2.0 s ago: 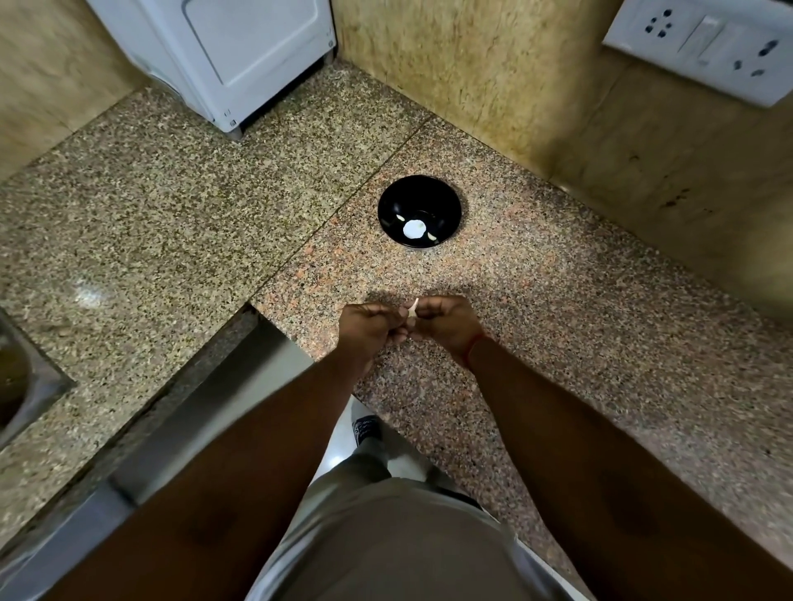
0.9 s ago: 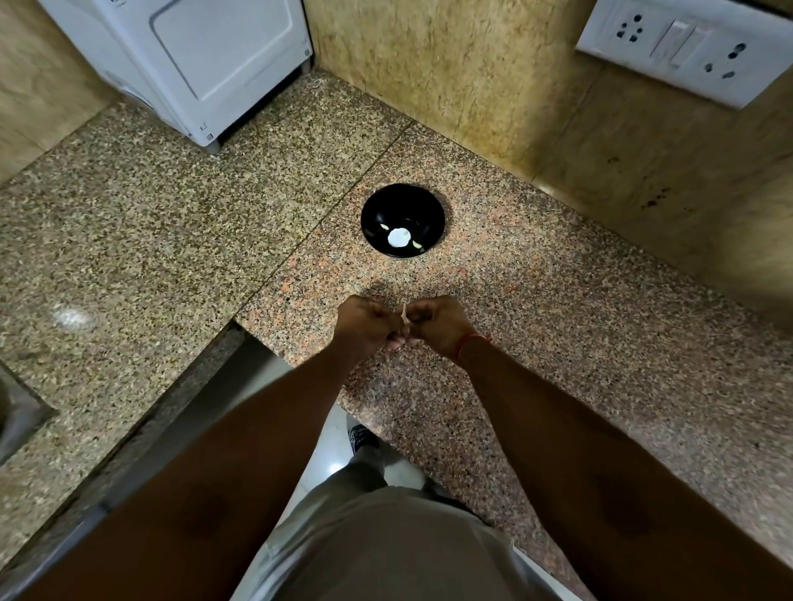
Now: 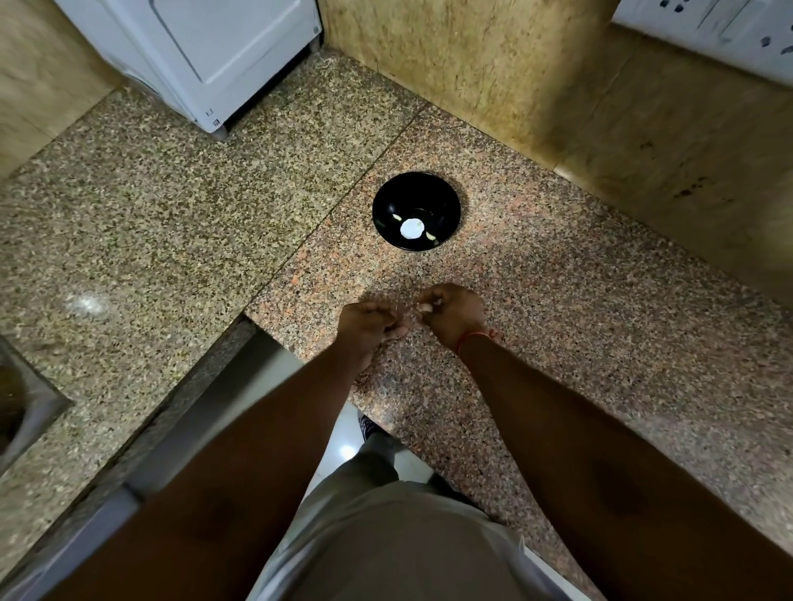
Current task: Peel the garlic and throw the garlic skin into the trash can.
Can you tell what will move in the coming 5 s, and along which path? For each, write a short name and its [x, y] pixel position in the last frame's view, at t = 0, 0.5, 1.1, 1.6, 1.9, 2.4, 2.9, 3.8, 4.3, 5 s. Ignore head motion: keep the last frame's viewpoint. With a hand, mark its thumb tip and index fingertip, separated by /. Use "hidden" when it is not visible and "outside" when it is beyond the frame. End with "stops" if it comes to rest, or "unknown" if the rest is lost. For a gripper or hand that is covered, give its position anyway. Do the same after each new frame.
small garlic clove: hidden [411, 348] [421, 373] [419, 372] [418, 373] [417, 375] [424, 370] [412, 373] [413, 366] [419, 363]
left hand: [395, 319]/[395, 318] [405, 344]/[404, 338] [410, 377]/[413, 382] [409, 370]/[407, 387] [411, 370]/[407, 385] [412, 374]/[406, 384] [414, 368]/[416, 380] [406, 379]/[410, 380] [408, 376]/[413, 376] [409, 363]/[415, 367]
right hand: [423, 313]/[421, 302] [424, 345]/[422, 333] [437, 377]/[436, 389] [436, 373]/[432, 379] [436, 372]/[432, 379] [435, 375]/[432, 381] [433, 371]/[430, 375] [430, 369]/[426, 379] [426, 366]/[428, 376] [444, 363]/[440, 366]

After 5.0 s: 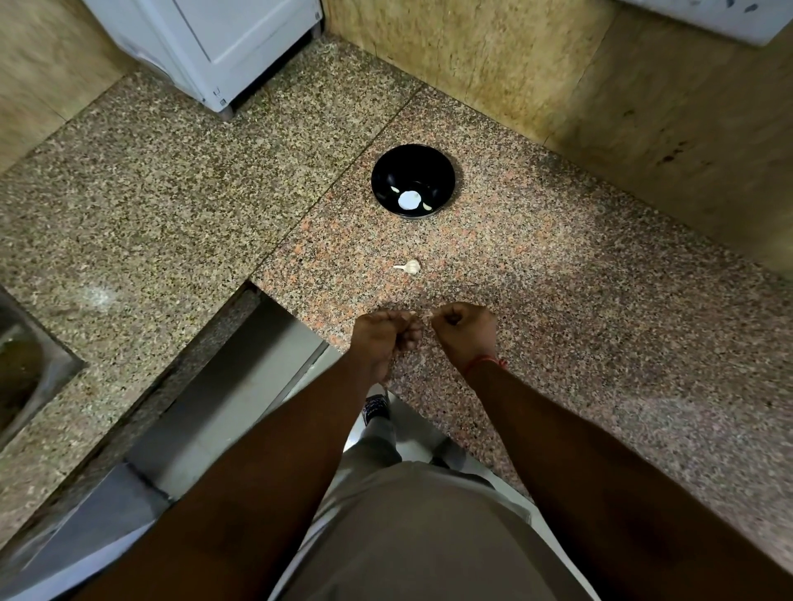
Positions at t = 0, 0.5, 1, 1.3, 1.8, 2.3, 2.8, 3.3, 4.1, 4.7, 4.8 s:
small garlic clove: [416, 321] [417, 326] [414, 320] [415, 320] [418, 321] [416, 320] [423, 317] [430, 309] [456, 313] hidden hidden
left hand: [407, 321]/[413, 324] [406, 319]/[414, 328] [413, 322]/[414, 334] [413, 318]/[415, 332] [412, 330]/[412, 342] [411, 325]/[409, 336] [414, 317]/[418, 328] [421, 313]/[429, 322] [429, 314]/[428, 316] [426, 310]/[423, 312] [426, 307]/[422, 316]
right hand: [440, 319]/[436, 323] [443, 323]/[436, 328] [423, 322]/[421, 315] [424, 324]/[423, 318] [428, 327]/[425, 319] [426, 326]/[423, 318] [431, 321]/[431, 311] [439, 319]/[434, 308] [461, 326]/[458, 312] [449, 331]/[449, 317] [447, 331]/[449, 317]

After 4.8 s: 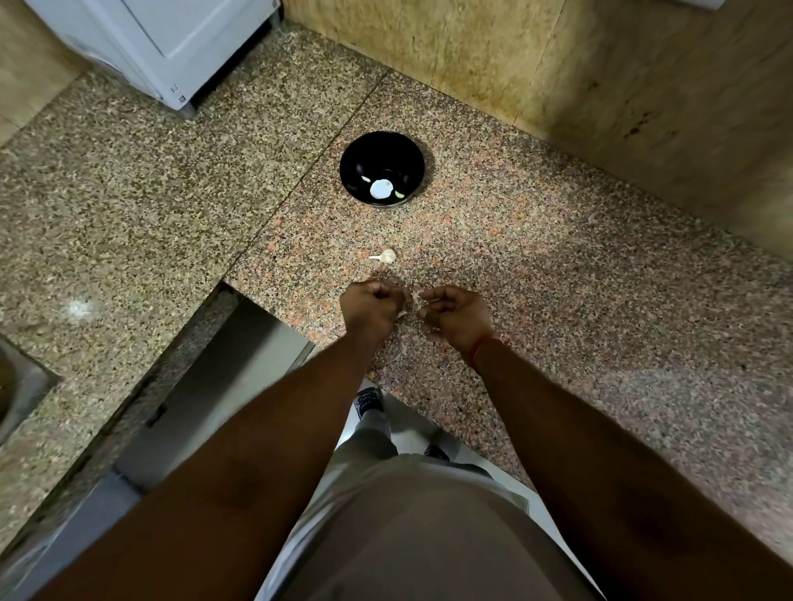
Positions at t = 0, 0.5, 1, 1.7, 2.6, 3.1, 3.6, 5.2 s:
papery garlic skin: [403, 312] [402, 313] hidden hidden [384, 313] [378, 333] [312, 412] [205, 539]
left hand: [403, 295]/[398, 304] [399, 293]/[392, 310] [387, 308]/[397, 305] [388, 318]/[399, 321] [370, 313]/[377, 317] [369, 337]/[373, 337] [304, 421]/[304, 428] [201, 549]/[196, 549]
right hand: [425, 317]/[426, 304] [423, 316]/[424, 303] [444, 295]/[440, 290] [439, 308]/[434, 297] [403, 299]/[395, 301] [413, 334]/[419, 322] [323, 408]/[325, 397] [201, 529]/[198, 532]

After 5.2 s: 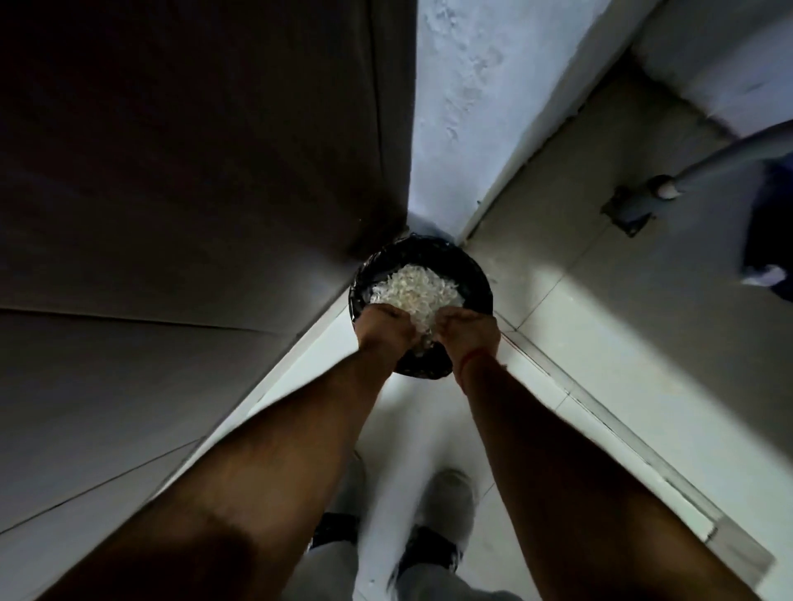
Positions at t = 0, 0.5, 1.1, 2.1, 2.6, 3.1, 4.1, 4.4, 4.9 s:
papery garlic skin: [420, 333] [404, 298] hidden hidden hidden hidden hidden hidden hidden
left hand: [405, 326]/[409, 322] [393, 282]/[413, 294] [434, 343]/[428, 356] unknown
right hand: [435, 323]/[431, 316] [415, 314]/[424, 286] [459, 386]/[469, 341] unknown

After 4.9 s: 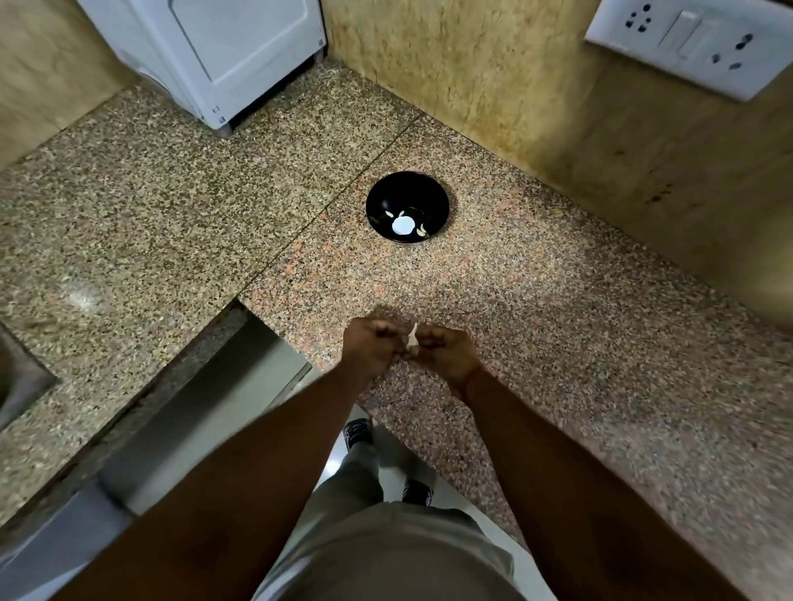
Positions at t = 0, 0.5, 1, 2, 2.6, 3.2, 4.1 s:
garlic bulb with stem: [413, 341] [424, 357] [432, 354] [450, 326] stops
small garlic clove: hidden hidden hidden [424, 352] [437, 394] stops
left hand: [405, 346]/[403, 340] [410, 364]/[409, 363] [417, 363]/[420, 361] [414, 360]/[422, 357] [429, 392]/[433, 390] [422, 391]/[419, 400] [424, 389]/[422, 397]
right hand: [410, 356]/[410, 340] [418, 379]/[422, 364] [430, 373]/[438, 363] [448, 342]/[451, 317] [448, 394]/[444, 400] [446, 397]/[449, 402] [443, 394]/[444, 391]

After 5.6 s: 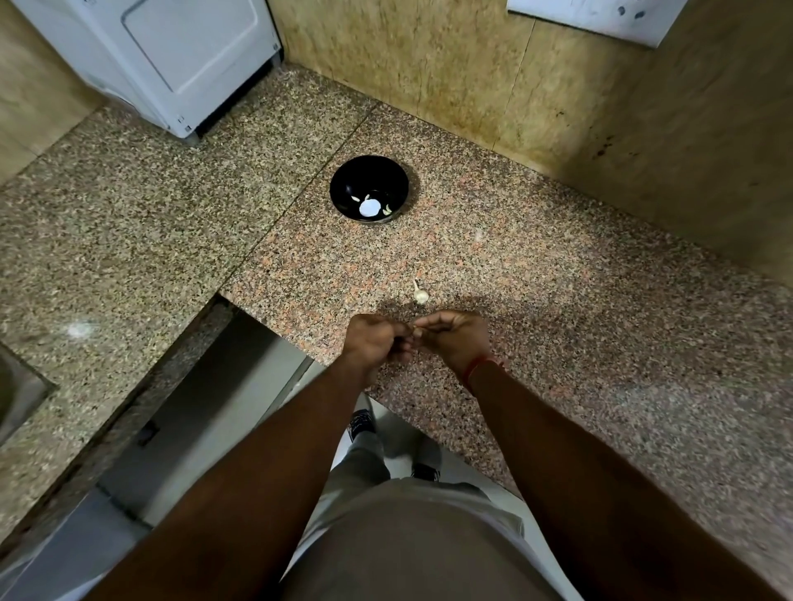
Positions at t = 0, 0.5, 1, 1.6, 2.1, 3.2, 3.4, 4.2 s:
left hand: [408, 332]/[406, 337] [406, 330]/[402, 334] [413, 318]/[413, 326] [402, 320]/[403, 336] [409, 339]/[413, 341] [414, 340]/[409, 354] [412, 340]/[412, 352] [410, 326]/[405, 339]
right hand: [417, 335]/[419, 328] [417, 334]/[418, 327] [422, 328]/[421, 317] [426, 328]/[422, 320] [429, 341]/[428, 341] [429, 337]/[430, 339] [428, 337]/[429, 339] [421, 324]/[420, 321]

